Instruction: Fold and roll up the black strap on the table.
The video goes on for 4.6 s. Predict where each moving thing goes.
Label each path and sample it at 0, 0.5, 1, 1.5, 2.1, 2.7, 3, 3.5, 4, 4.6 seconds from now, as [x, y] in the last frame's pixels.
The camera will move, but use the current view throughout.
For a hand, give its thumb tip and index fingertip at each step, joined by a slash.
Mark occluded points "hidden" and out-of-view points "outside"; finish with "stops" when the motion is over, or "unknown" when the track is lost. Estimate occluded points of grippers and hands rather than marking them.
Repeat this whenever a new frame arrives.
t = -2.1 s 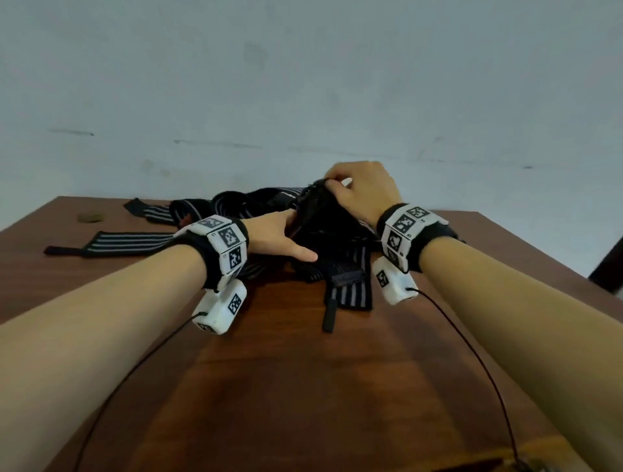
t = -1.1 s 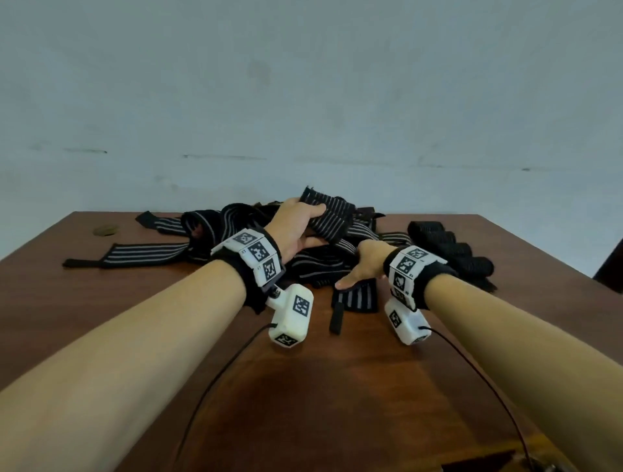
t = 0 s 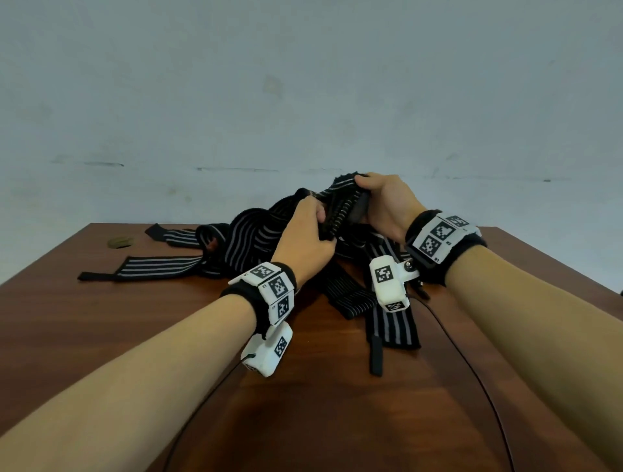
black strap with thin white stripes: [341, 206] [355, 190] [293, 201] [292, 214] [296, 214] [311, 224] [310, 221] [310, 223] [299, 225] [308, 216]
left hand: [335, 238]/[324, 223] [339, 223]/[331, 213] [280, 192]/[272, 189] [269, 179]/[285, 185] [263, 179]/[274, 205] [285, 205]/[295, 210] [281, 196]/[292, 210] [289, 190]/[297, 210] [281, 182]/[285, 194] [265, 172]/[277, 187]
right hand: [355, 182]/[342, 184] [392, 153]/[386, 153] [351, 276]/[361, 266] [313, 199]/[324, 147] [323, 186]/[314, 190] [327, 194]/[320, 200] [329, 196]/[325, 199] [326, 185]/[309, 186] [301, 201]/[297, 186] [324, 176]/[312, 177]

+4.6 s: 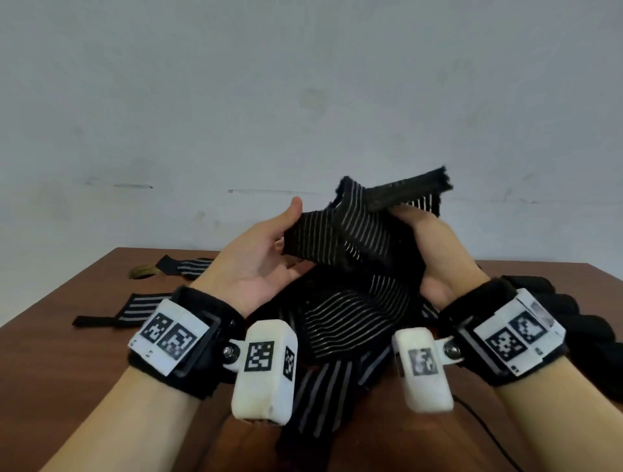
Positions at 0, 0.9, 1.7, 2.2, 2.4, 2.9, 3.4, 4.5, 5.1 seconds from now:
black strap with thin white stripes: [358, 258] [354, 265] [347, 278] [347, 277] [341, 276] [335, 278] [337, 291] [346, 290] [345, 300]
left hand: [306, 202]/[319, 219] [344, 246]/[342, 211] [325, 236]/[327, 225] [269, 209]/[264, 220] [283, 211]/[275, 221] [291, 214]/[290, 198] [309, 237]/[295, 202] [318, 208]/[340, 210] [326, 220]/[344, 217]
right hand: [380, 206]/[364, 207] [375, 217]/[367, 215] [374, 248]/[359, 242] [376, 236]/[367, 227] [386, 221]/[379, 223] [372, 224]/[360, 214] [365, 211]/[355, 227] [365, 208]/[347, 216] [354, 216]/[351, 213]

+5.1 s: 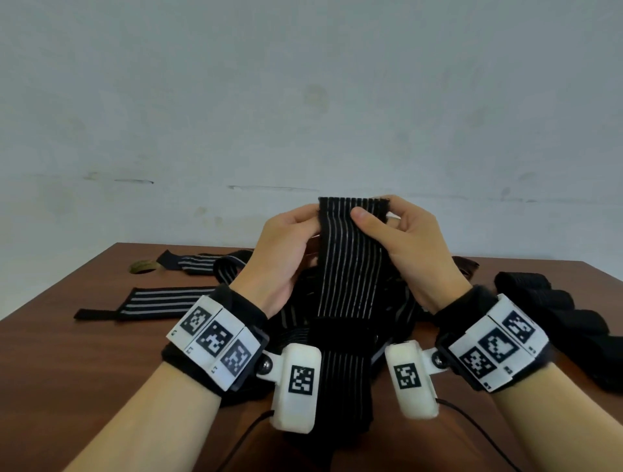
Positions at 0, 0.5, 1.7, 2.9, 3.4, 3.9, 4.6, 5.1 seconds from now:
black strap with thin white stripes: [349, 292] [352, 296] [329, 282] [336, 287] [340, 300] stops
left hand: [330, 213]/[348, 210] [326, 218]/[352, 221] [315, 192]/[327, 206] [323, 207]/[330, 202] [322, 212]/[339, 230] [326, 221]/[331, 218] [331, 224]/[338, 230] [322, 197]/[329, 229]
right hand: [358, 210]/[355, 207] [357, 215]/[364, 215] [332, 238]/[324, 245] [347, 233]/[333, 221] [360, 232]/[352, 216] [351, 230]/[340, 224] [356, 240]/[344, 226] [353, 230]/[344, 226]

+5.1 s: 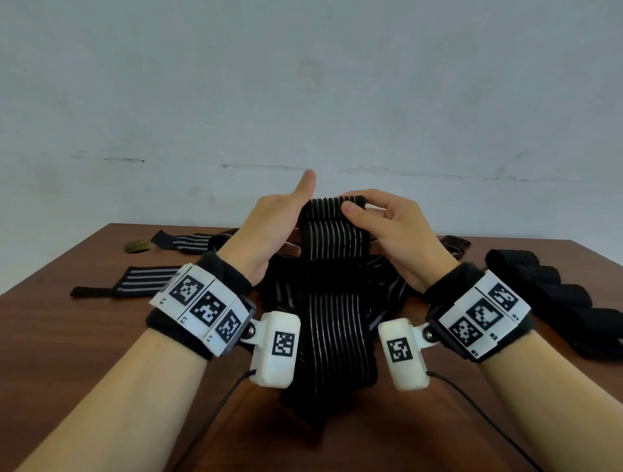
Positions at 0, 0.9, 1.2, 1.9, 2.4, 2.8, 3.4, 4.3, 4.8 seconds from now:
black strap with thin white stripes: [334, 277] [332, 271] [330, 272] [332, 273] [333, 252] [331, 244] [340, 240] [337, 236] [350, 240]
left hand: [316, 172]/[323, 205] [327, 185]/[335, 213] [328, 197]/[334, 204] [322, 185]/[330, 209] [326, 204]/[330, 197] [332, 198]/[333, 203] [339, 176]/[345, 193] [330, 191]/[331, 184] [333, 180]/[352, 217]
right hand: [347, 205]/[338, 201] [345, 218]/[344, 200] [347, 220]/[343, 199] [344, 216]/[339, 201] [345, 210]/[338, 200] [345, 218]/[340, 193] [359, 179]/[341, 192] [350, 187]/[322, 197] [353, 224]/[345, 204]

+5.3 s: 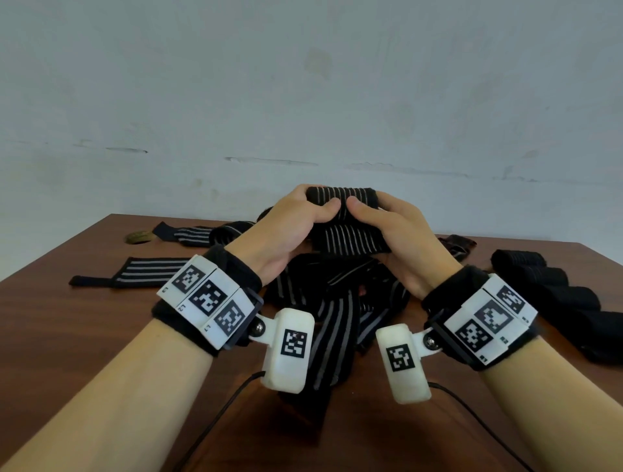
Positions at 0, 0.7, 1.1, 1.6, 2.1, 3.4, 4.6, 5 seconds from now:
black strap with thin white stripes: [345, 216] [341, 217] [345, 208] [344, 207] [395, 215] outside outside outside
rolled black striped strap: [597, 330] [597, 330] [597, 330] [597, 330] [597, 330] [597, 330] [612, 328] [619, 328]
left hand: [339, 199]/[338, 196] [334, 188]/[342, 209] [339, 210]/[337, 206] [335, 202]/[332, 207] [391, 205]/[388, 217] [616, 349]/[591, 349] [589, 330]/[583, 312] [594, 324]/[584, 313]
right hand: [352, 199]/[340, 200] [348, 224]/[342, 195] [352, 197]/[340, 206] [351, 201]/[346, 201] [415, 203]/[410, 200] outside outside outside

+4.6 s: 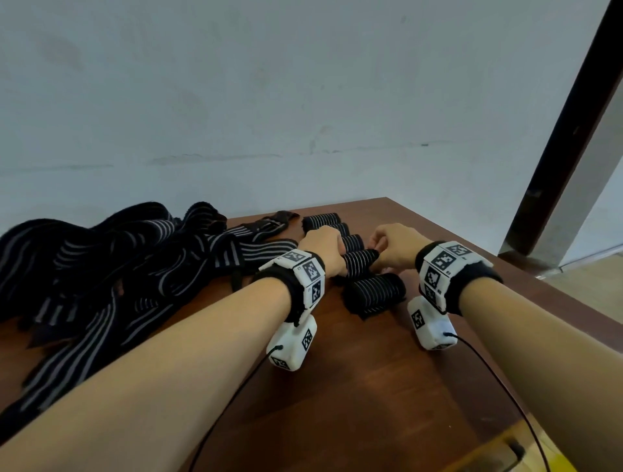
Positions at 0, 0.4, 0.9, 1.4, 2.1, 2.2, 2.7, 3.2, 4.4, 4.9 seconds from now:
black strap with thin white stripes: [374, 293] [369, 292] [376, 266] [376, 266] [376, 266] [376, 266] [376, 266] [376, 266] [376, 266] hidden
black strap with wide gray stripes: outside outside outside hidden hidden hidden outside outside [119, 228] hidden
left hand: [345, 268]/[342, 255] [344, 263]/[340, 256] [313, 245]/[312, 246] [106, 192]/[120, 205] outside outside outside outside [139, 162]/[152, 181] [124, 211]/[117, 247]
right hand: [370, 269]/[370, 253] [380, 293]/[377, 277] [335, 237]/[348, 208] [166, 251]/[185, 218] [80, 274]/[111, 272] [87, 262]/[124, 271] [77, 255]/[87, 259] [80, 274]/[79, 273] [166, 207]/[172, 229] [175, 227]/[168, 207]

